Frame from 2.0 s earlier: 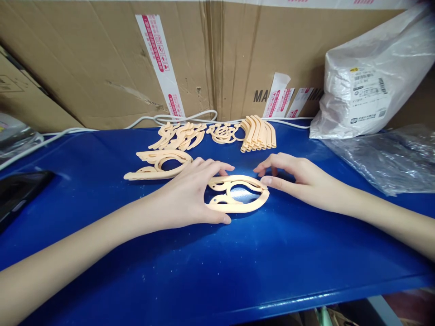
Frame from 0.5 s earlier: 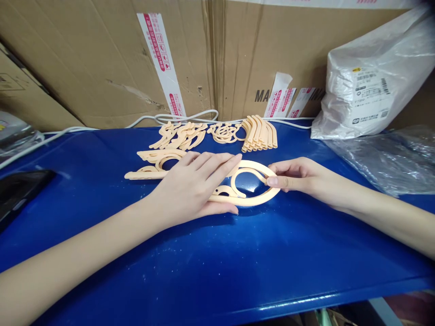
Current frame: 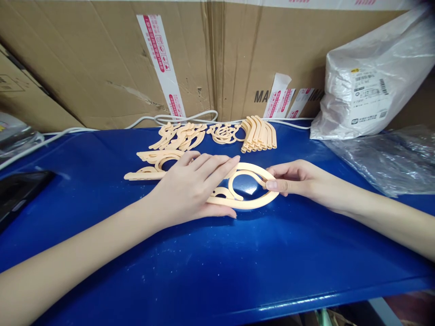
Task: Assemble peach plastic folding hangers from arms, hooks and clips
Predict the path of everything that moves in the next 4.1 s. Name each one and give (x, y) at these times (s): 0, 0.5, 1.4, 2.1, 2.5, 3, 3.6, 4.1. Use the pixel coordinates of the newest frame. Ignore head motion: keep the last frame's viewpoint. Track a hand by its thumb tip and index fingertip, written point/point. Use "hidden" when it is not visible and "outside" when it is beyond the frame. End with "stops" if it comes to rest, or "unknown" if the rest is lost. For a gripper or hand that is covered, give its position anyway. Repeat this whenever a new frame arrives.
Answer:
assembled peach folding hanger: (238, 187) (220, 166) (165, 159) stops
left hand: (238, 218)/(241, 162) (219, 186)/(227, 140) (164, 172)/(168, 143) (167, 175)/(170, 142) (163, 176)/(164, 140) (165, 177)/(167, 140) (165, 177)/(166, 140) (168, 174)/(168, 140)
right hand: (263, 186)/(266, 194) (290, 153)/(265, 181) (269, 183)/(260, 174) stops

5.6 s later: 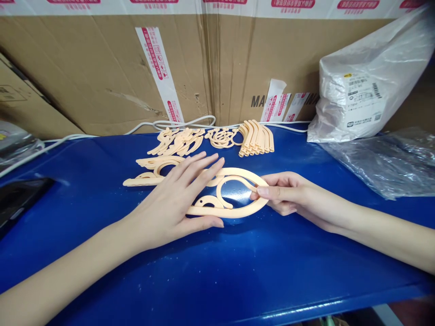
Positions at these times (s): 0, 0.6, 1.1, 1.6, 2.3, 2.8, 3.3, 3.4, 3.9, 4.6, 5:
assembled peach folding hanger: (223, 193) (223, 193) (220, 194) (161, 154) (220, 203) (220, 201) (220, 203) (220, 203) (220, 204) (216, 206) (208, 191)
left hand: (222, 223)/(227, 164) (221, 220)/(223, 166) (214, 210)/(223, 172) (151, 169)/(154, 136) (208, 218)/(228, 176) (213, 217)/(228, 172) (219, 234)/(226, 172) (220, 236)/(226, 172) (221, 237)/(226, 171) (214, 223)/(218, 183) (208, 213)/(210, 169)
right hand: (257, 192)/(254, 203) (255, 190)/(252, 202) (253, 197)/(252, 207) (264, 170)/(256, 173) (251, 203)/(262, 206) (250, 198)/(265, 209) (249, 202)/(264, 210) (249, 203)/(265, 210) (249, 203)/(262, 210) (249, 204)/(252, 211) (251, 186)/(245, 193)

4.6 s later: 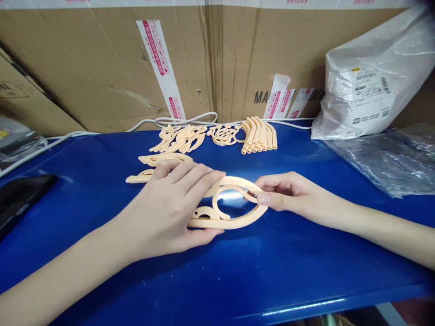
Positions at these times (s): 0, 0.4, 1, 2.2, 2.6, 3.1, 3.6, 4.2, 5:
assembled peach folding hanger: (220, 203) (212, 188) (228, 202) (161, 165) stops
left hand: (219, 220)/(222, 180) (212, 210)/(214, 165) (235, 240)/(234, 170) (160, 175)/(163, 147) (164, 176)/(167, 149) (165, 175)/(169, 149) (166, 176)/(170, 148) (145, 180)/(148, 141) (148, 180)/(151, 142)
right hand: (255, 200)/(257, 208) (257, 183)/(250, 190) (255, 198)/(271, 207) (263, 184)/(258, 187) (264, 186)/(259, 190) stops

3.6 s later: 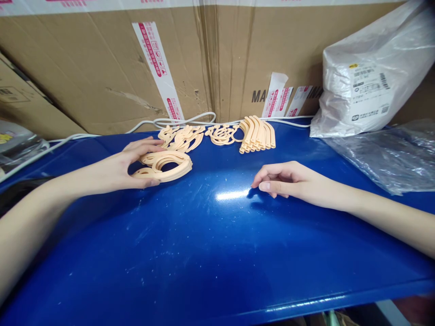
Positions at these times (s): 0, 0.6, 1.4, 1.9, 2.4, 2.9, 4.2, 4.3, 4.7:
left hand: (163, 177)/(167, 148) (142, 181)/(145, 142) (145, 181)/(148, 143) (146, 179)/(150, 143) (144, 181)/(148, 143) (144, 181)/(148, 144) (141, 160)/(150, 153) (141, 158)/(149, 154) (144, 161)/(148, 155)

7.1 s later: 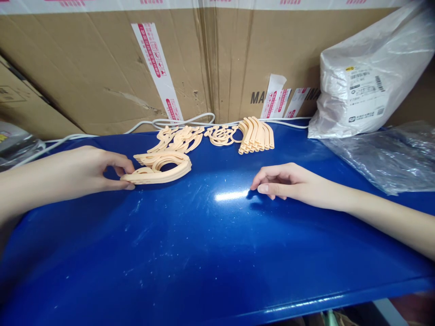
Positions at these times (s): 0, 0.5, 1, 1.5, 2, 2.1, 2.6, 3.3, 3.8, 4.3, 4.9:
pair of curved peach hanger arms: hidden hidden hidden (271, 129) (271, 129) (271, 129) (271, 129) (269, 131) (275, 132) (298, 109) (245, 187)
left hand: (136, 185)/(131, 182) (136, 186)/(130, 180) (214, 193)/(222, 148) (241, 199)/(234, 168) unknown
right hand: (257, 191)/(252, 193) (258, 190)/(252, 194) (261, 183)/(254, 182) (254, 201)/(240, 172) (254, 201)/(239, 173) (254, 201)/(239, 173) (270, 152)/(264, 144) (273, 147)/(269, 144) (275, 144)/(283, 143) (308, 123)/(316, 117) (262, 191)/(269, 192)

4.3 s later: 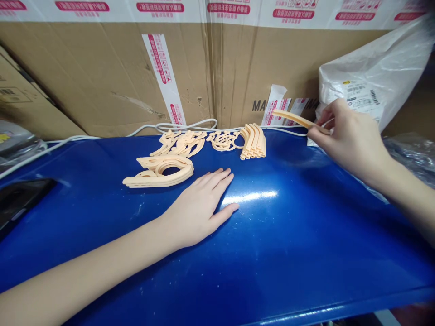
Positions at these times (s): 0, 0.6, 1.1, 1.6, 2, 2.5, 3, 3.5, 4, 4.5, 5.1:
pair of curved peach hanger arms: (299, 120) (249, 194) (246, 204) (246, 206) (248, 208) (247, 206) (247, 204) stops
peach plastic hanger hook: hidden hidden hidden hidden hidden hidden (219, 142) (216, 142) (209, 137) (211, 184) (211, 187)
left hand: (238, 206)/(233, 174) (234, 199)/(236, 195) (229, 208)/(229, 204) (231, 212)/(229, 207) (233, 212)/(229, 206) (234, 210)/(229, 205) (231, 209)/(226, 205) (231, 209)/(226, 204) (232, 210)/(226, 204) (207, 173)/(210, 173) (208, 183)/(221, 171)
right hand: (309, 133)/(316, 128) (266, 198)/(272, 199) (265, 210)/(263, 205) (265, 215)/(263, 205) (258, 186)/(257, 179) (230, 146)/(233, 140) (223, 147)/(222, 142) (221, 142)/(223, 143) (219, 142)/(219, 144) (226, 190)/(226, 197) (224, 191)/(228, 196)

